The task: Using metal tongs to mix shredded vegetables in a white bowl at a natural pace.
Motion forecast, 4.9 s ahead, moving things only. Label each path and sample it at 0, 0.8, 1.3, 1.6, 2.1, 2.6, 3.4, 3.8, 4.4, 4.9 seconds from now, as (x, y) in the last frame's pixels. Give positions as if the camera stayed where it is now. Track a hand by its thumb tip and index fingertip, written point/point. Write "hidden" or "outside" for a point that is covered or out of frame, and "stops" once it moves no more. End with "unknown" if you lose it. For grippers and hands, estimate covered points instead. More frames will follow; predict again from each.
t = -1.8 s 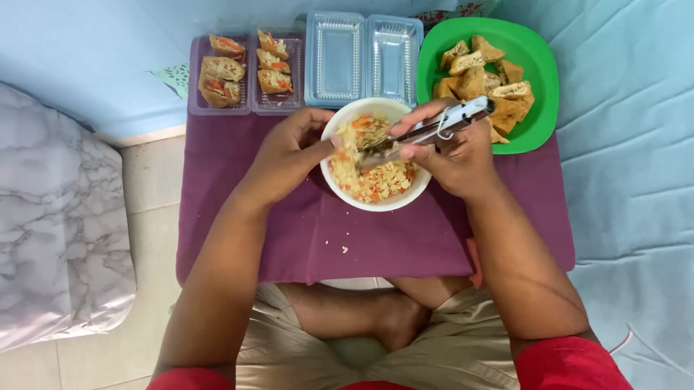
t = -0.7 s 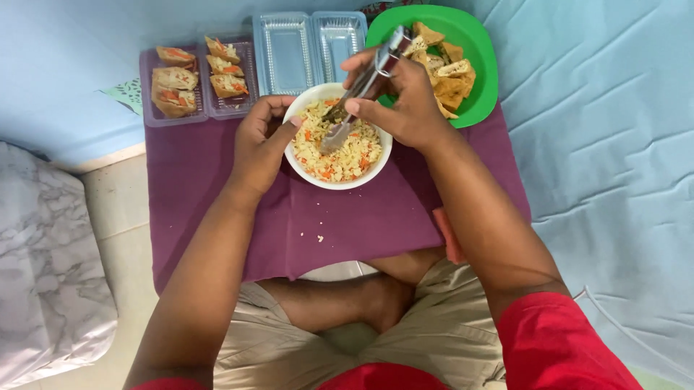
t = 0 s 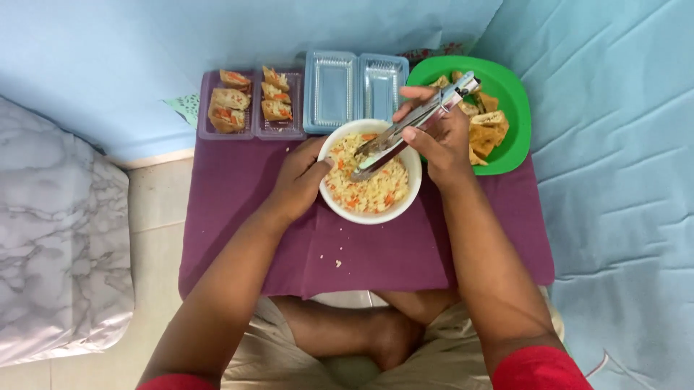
metal tongs: (416, 122) (414, 119) (424, 120) (402, 119) (403, 115) (416, 125) (410, 116) (421, 134) (407, 122) (410, 126)
white bowl of shredded vegetables: (369, 171) (369, 165) (359, 163) (363, 165) (360, 163) (354, 166) (357, 165) (351, 164) (355, 159) (361, 160)
left hand: (330, 162)/(343, 142) (334, 154)/(341, 121) (311, 158)/(321, 137) (343, 180)/(327, 121) (328, 170)/(331, 131) (277, 144)/(315, 141) (304, 154)/(332, 139) (301, 159)/(325, 131) (310, 161)/(320, 130) (324, 150)/(329, 118)
right hand: (403, 131)/(407, 91) (401, 130)/(410, 88) (416, 130)/(418, 81) (388, 132)/(392, 97) (396, 126)/(402, 90) (407, 142)/(404, 99) (397, 129)/(403, 91) (403, 159)/(404, 113) (393, 131)/(398, 103) (395, 137)/(403, 103)

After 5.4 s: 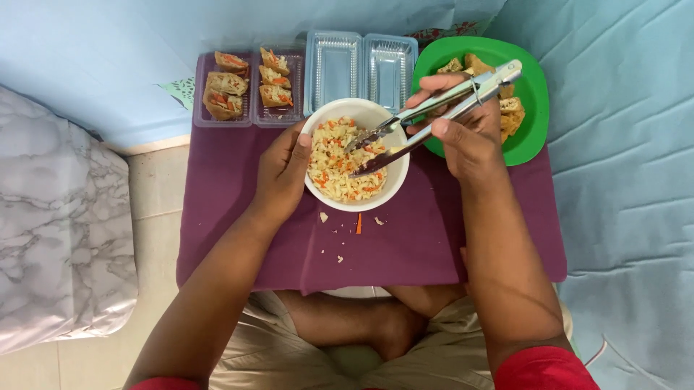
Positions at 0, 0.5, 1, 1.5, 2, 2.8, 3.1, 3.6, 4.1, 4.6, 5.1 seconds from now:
metal tongs: (436, 115) (424, 167) (417, 169) (454, 112) (412, 181) (442, 125) (397, 201) (386, 205) (378, 193) stops
white bowl of shredded vegetables: (354, 155) (348, 155) (339, 154) (342, 155) (342, 154) (344, 154) (345, 155) (330, 147) (320, 140) stops
left hand: (305, 137)/(324, 119) (303, 137)/(307, 128) (291, 140)/(293, 133) (293, 139)/(297, 136) (294, 139)/(297, 133) (296, 139)/(299, 132) (296, 141)/(298, 134) (276, 138)/(276, 131) (265, 135)/(264, 130) (270, 134)/(270, 132) (269, 134)/(269, 132)
right hand: (431, 123)/(425, 83) (423, 194)/(390, 154) (412, 201)/(387, 169) (446, 125)/(443, 77) (411, 208)/(381, 174) (432, 152)/(430, 94) (403, 234)/(372, 200) (382, 236)/(357, 207) (371, 221)/(350, 190) (367, 208)/(358, 185) (368, 215)/(354, 190)

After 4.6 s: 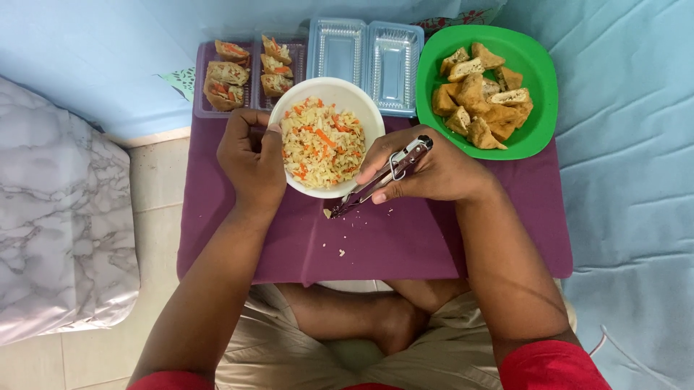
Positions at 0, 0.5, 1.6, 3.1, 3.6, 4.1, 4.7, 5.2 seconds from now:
metal tongs: (382, 178) (381, 183) (402, 158) (403, 113) (410, 111) (454, 95) (424, 106) (431, 115)
white bowl of shredded vegetables: (325, 138) (325, 137) (335, 145) (355, 151) (366, 152) (369, 154) (376, 157) (369, 147)
left hand: (271, 127)/(271, 125) (270, 126)/(270, 124) (281, 127)/(284, 122) (316, 136)/(322, 130) (332, 144)/(336, 136) (352, 189)/(338, 127) (352, 205)/(336, 102) (324, 139)/(337, 113)
right hand: (368, 203)/(360, 180) (370, 211)/(356, 184) (393, 179)/(389, 151) (402, 119)/(402, 71) (412, 108)/(410, 54) (469, 87)/(449, 54) (403, 116)/(402, 92) (413, 126)/(417, 99)

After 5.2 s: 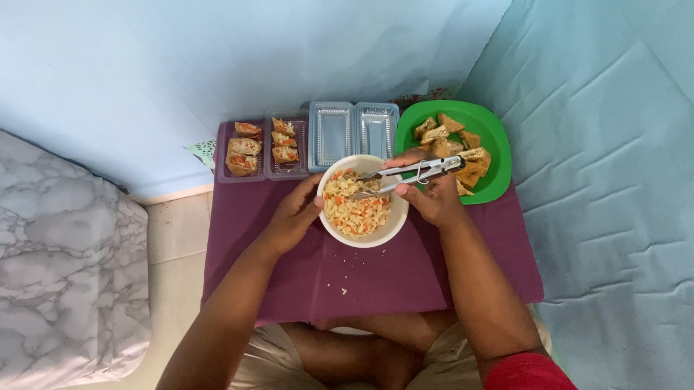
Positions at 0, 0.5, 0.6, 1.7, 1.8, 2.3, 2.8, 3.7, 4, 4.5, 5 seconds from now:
metal tongs: (408, 177) (419, 171) (420, 169) (404, 178) (404, 180) (395, 174) (393, 170) (405, 174) (387, 182) (408, 180) (389, 181)
white bowl of shredded vegetables: (362, 202) (359, 200) (359, 201) (350, 205) (348, 204) (353, 202) (357, 200) (352, 207) (358, 204) (360, 205) (366, 205)
left hand: (326, 198)/(335, 175) (321, 196)/(324, 176) (325, 201)/(327, 176) (306, 190)/(321, 178) (296, 186)/(316, 180) (314, 200)/(328, 178) (322, 200)/(335, 170) (318, 196)/(327, 181) (322, 198)/(338, 176) (330, 210)/(330, 183) (340, 206)/(345, 167)
right hand: (395, 185)/(396, 164) (405, 177)/(406, 150) (403, 174)/(407, 148) (388, 184)/(387, 166) (390, 188)/(387, 166) (385, 178)/(380, 160) (381, 176)/(382, 154) (391, 183)/(390, 160) (370, 189)/(376, 165) (403, 186)/(396, 158) (380, 189)/(381, 168)

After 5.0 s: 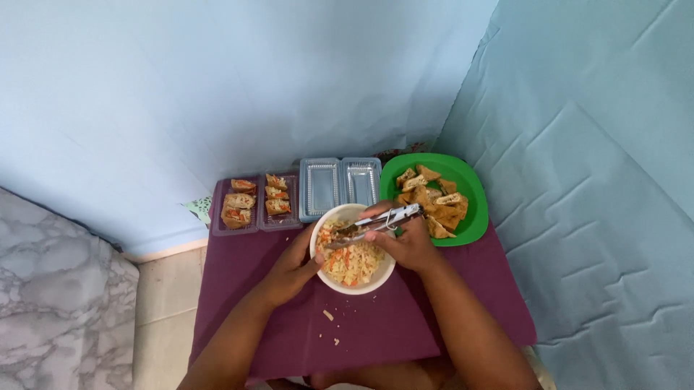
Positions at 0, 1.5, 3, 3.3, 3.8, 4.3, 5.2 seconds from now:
metal tongs: (373, 225) (360, 279) (387, 221) (381, 226) stops
white bowl of shredded vegetables: (352, 249) (313, 250) (338, 250) (339, 249) (347, 249) (349, 247) (345, 256)
left hand: (327, 251)/(332, 214) (285, 232)/(296, 221) (300, 239)/(318, 224) (297, 235)/(311, 227) (329, 259)/(328, 218) (314, 243)/(325, 220) (294, 237)/(327, 230)
right hand: (365, 233)/(365, 214) (350, 304)/(341, 287) (368, 237)/(372, 210) (367, 237)/(368, 222) (362, 231)/(363, 214) (368, 237)/(368, 212) (363, 234)/(364, 219)

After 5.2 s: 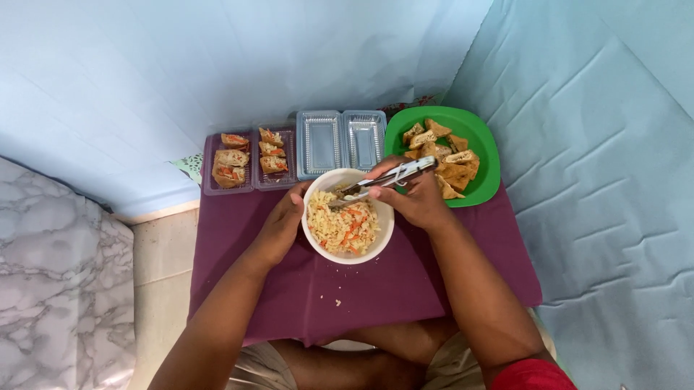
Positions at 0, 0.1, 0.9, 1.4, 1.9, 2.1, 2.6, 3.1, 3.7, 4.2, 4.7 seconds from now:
metal tongs: (383, 181) (393, 176) (401, 179) (390, 182) (384, 179) (395, 183) (375, 189) (387, 174) (385, 183) (395, 178) (390, 178)
left hand: (292, 195)/(327, 189) (295, 197)/(320, 185) (287, 192)/(314, 186) (301, 199)/(321, 187) (315, 202)/(331, 181) (293, 194)/(319, 189) (322, 209)/(331, 176) (318, 213)/(323, 182) (291, 192)/(317, 185) (290, 195)/(313, 192) (300, 195)/(318, 187)
right hand: (367, 192)/(368, 176) (377, 186)/(377, 170) (384, 188)/(388, 166) (374, 193)/(375, 176) (366, 185)/(368, 172) (378, 192)/(379, 174) (357, 204)/(361, 188) (368, 181)/(376, 166) (370, 194)/(374, 171) (377, 186)/(383, 168) (372, 186)/(377, 172)

